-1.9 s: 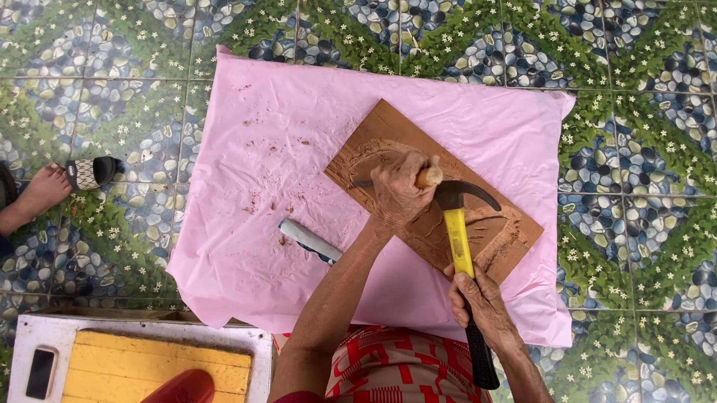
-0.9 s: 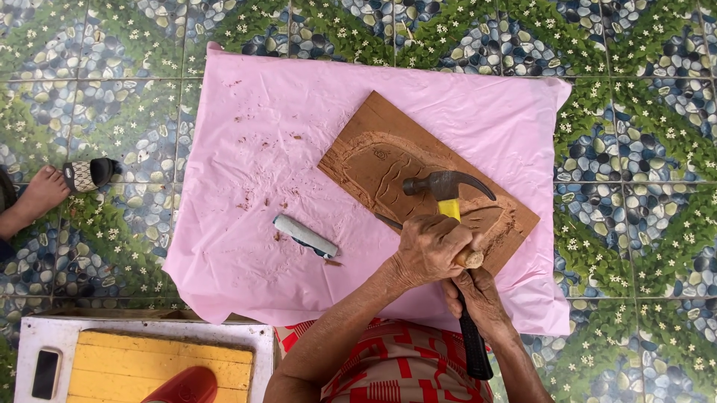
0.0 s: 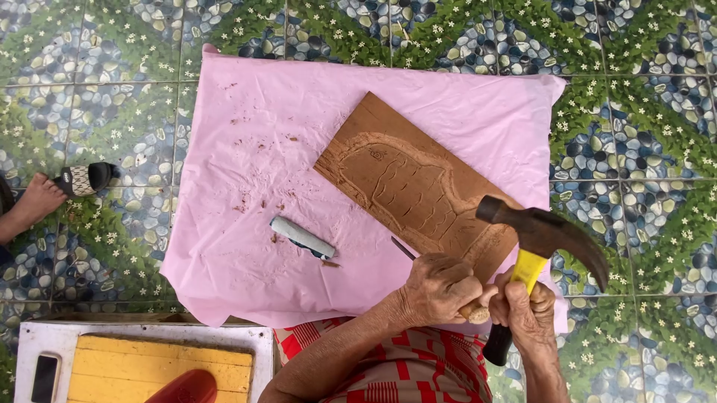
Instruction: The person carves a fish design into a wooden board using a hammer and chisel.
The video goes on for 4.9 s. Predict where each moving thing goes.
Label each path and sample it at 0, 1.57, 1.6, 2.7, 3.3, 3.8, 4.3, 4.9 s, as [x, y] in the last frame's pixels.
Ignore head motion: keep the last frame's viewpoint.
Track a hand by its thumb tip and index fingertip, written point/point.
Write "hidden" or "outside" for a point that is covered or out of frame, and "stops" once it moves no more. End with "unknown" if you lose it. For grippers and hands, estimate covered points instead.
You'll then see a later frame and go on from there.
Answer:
claw hammer with yellow and black handle: [527, 272] [558, 362] [552, 362] [514, 337] [523, 344] [497, 328] [507, 335] [520, 349]
chisel with wooden handle: [443, 283] [444, 252] [445, 252] [435, 245] [431, 238] [419, 230] [428, 240] [435, 253]
left hand: [486, 290]/[464, 293] [480, 262]/[472, 260] [478, 262]/[471, 260] [473, 253]/[459, 255] [463, 245]/[454, 246] [452, 247]/[452, 236] [460, 247]/[454, 253] [473, 262]/[461, 265]
right hand: [510, 285]/[491, 298] [525, 352]/[532, 342] [517, 353]/[528, 341] [490, 344]/[522, 343] [490, 337]/[498, 334] [474, 335]/[492, 320] [482, 339]/[492, 331] [491, 350]/[501, 347]

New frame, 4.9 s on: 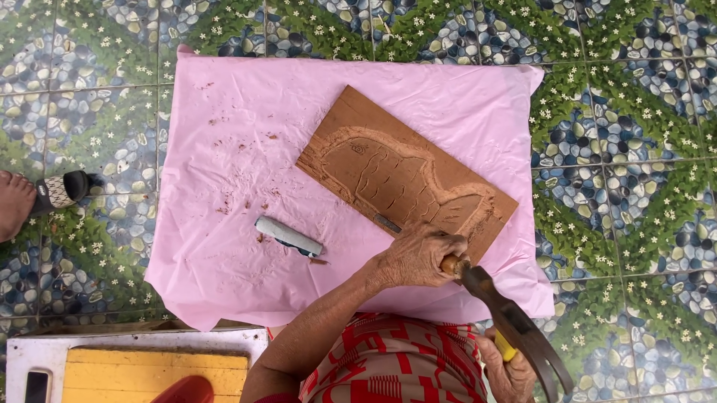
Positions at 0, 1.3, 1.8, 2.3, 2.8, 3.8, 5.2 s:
claw hammer with yellow and black handle: [509, 337] [520, 340] [500, 327] [502, 327] [501, 331] [512, 331] [436, 267]
chisel with wooden handle: [420, 246] [422, 241] [419, 236] [414, 234] [410, 227] [396, 230] [283, 240]
left hand: [458, 254]/[446, 257] [456, 251]/[447, 250] [462, 249]/[452, 246] [452, 244]/[445, 239] [448, 244]/[443, 231] [431, 231]/[421, 240] [301, 212]/[292, 236]
right hand: [481, 339]/[491, 336] [486, 335]/[485, 342] [475, 333]/[481, 344] [475, 331]/[488, 319] [470, 328]/[479, 326] [479, 335]/[490, 326] [397, 273]/[408, 261]

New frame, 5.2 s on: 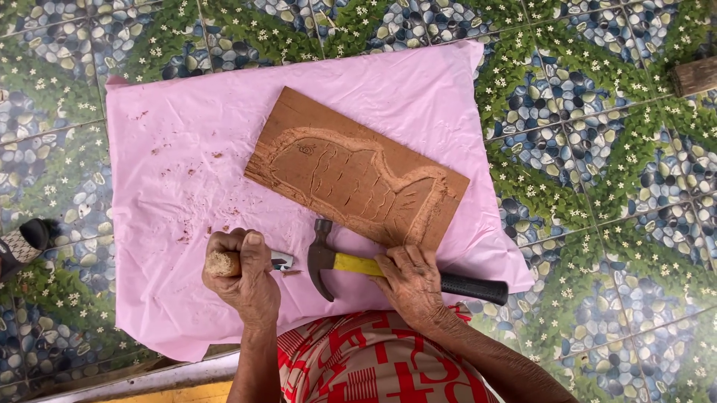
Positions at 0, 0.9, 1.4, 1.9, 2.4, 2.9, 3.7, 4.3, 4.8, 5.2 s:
chisel with wooden handle: [241, 264] [220, 274] [221, 282] [193, 304] [169, 323] [174, 311] [283, 232] [289, 226] stops
folded white and blue sandpaper: [280, 260] [280, 260] [280, 260] [280, 260] [234, 257] [253, 228] [316, 140] [322, 144] [344, 151] [357, 151]
left hand: [255, 232]/[250, 258] [231, 242]/[225, 267] [228, 250]/[220, 273] [189, 274]/[187, 300] [157, 293]/[163, 317] [202, 265]/[199, 291] [330, 213]/[308, 179] stops
right hand: [370, 270]/[378, 257] [390, 288]/[395, 273] [386, 291]/[393, 274] [346, 278]/[352, 267] [259, 269]/[257, 240] [282, 223]/[274, 210] [330, 136]/[326, 133] [331, 143]/[337, 137] [367, 140]/[352, 149] [383, 141]/[370, 150]

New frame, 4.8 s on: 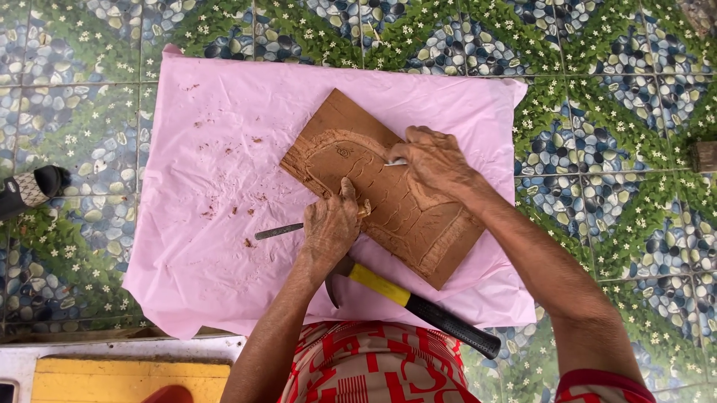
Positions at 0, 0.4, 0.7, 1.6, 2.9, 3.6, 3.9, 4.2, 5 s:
chisel with wooden handle: [314, 223] [313, 223] [314, 222] [314, 222] [322, 224] [320, 228] [326, 232] [328, 233] [336, 246]
folded white and blue sandpaper: [399, 162] [410, 164] [403, 161] [431, 193] [324, 142] [318, 151] [317, 148] [314, 155] [304, 174]
left hand: [356, 218]/[346, 180] [357, 219]/[345, 180] [356, 216]/[345, 179] [353, 218]/[343, 182] [356, 214]/[347, 182] [352, 216]/[345, 184] [356, 217]/[349, 192] [366, 219]/[353, 195] [370, 237]/[366, 211]
right hand: [410, 156]/[393, 161] [425, 160]/[410, 165] [419, 157]/[406, 162] [440, 193]/[427, 194] [334, 142]/[327, 137] [340, 147]/[326, 143] [334, 141]/[324, 144] [317, 146]/[315, 147] [313, 172]/[307, 168]

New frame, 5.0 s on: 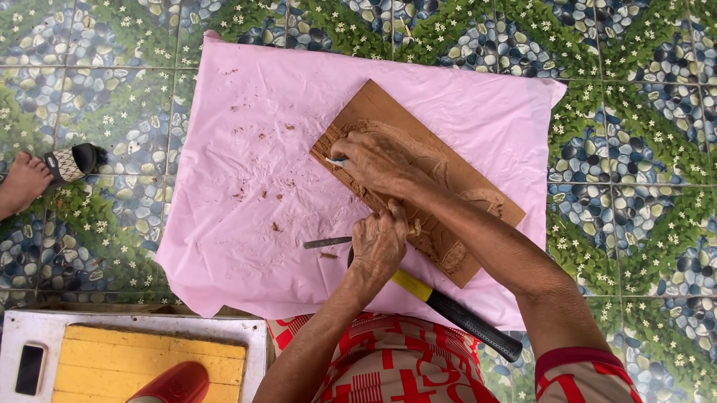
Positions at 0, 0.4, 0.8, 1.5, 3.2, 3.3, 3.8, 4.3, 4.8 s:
chisel with wooden handle: [362, 236] [348, 250] [299, 203] [324, 171] stops
folded white and blue sandpaper: [338, 161] [348, 168] [361, 192] [385, 199] [440, 238] [454, 223] [429, 242] [425, 243] [446, 266]
left hand: [396, 230]/[395, 204] [385, 255]/[377, 222] [336, 178]/[330, 179] [361, 176]/[354, 137] stops
right hand: [346, 160]/[340, 157] [358, 168]/[349, 169] [378, 192]/[364, 190] [393, 207]/[385, 205] [454, 245]/[446, 242] [473, 233]/[462, 232] [452, 246]/[443, 242] [441, 250]/[437, 244] [462, 269]/[460, 273]

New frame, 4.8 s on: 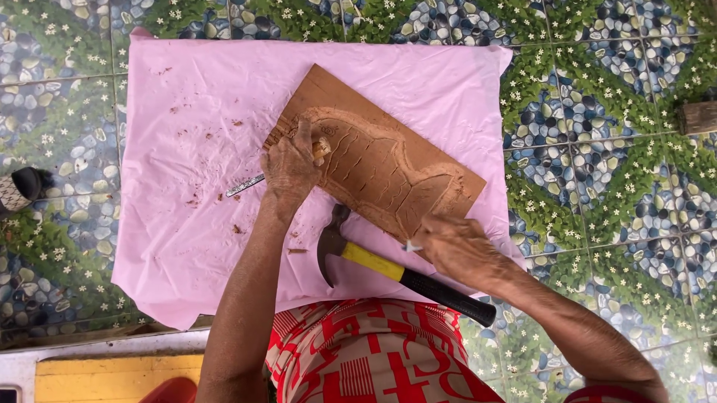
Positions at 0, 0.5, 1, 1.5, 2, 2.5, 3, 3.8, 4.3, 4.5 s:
folded white and blue sandpaper: [414, 245] [429, 242] [427, 226] [448, 203] [429, 224] [487, 179] [447, 215] [428, 264] [489, 237] [483, 244]
right hand: [430, 246]/[429, 250] [442, 244]/[433, 244] [435, 219]/[433, 222] [455, 199]/[448, 203] [438, 218]/[429, 213] [489, 170]/[485, 163] [449, 201]/[449, 197] [427, 240]/[423, 238] [479, 218]/[475, 213] [479, 221]/[477, 214]

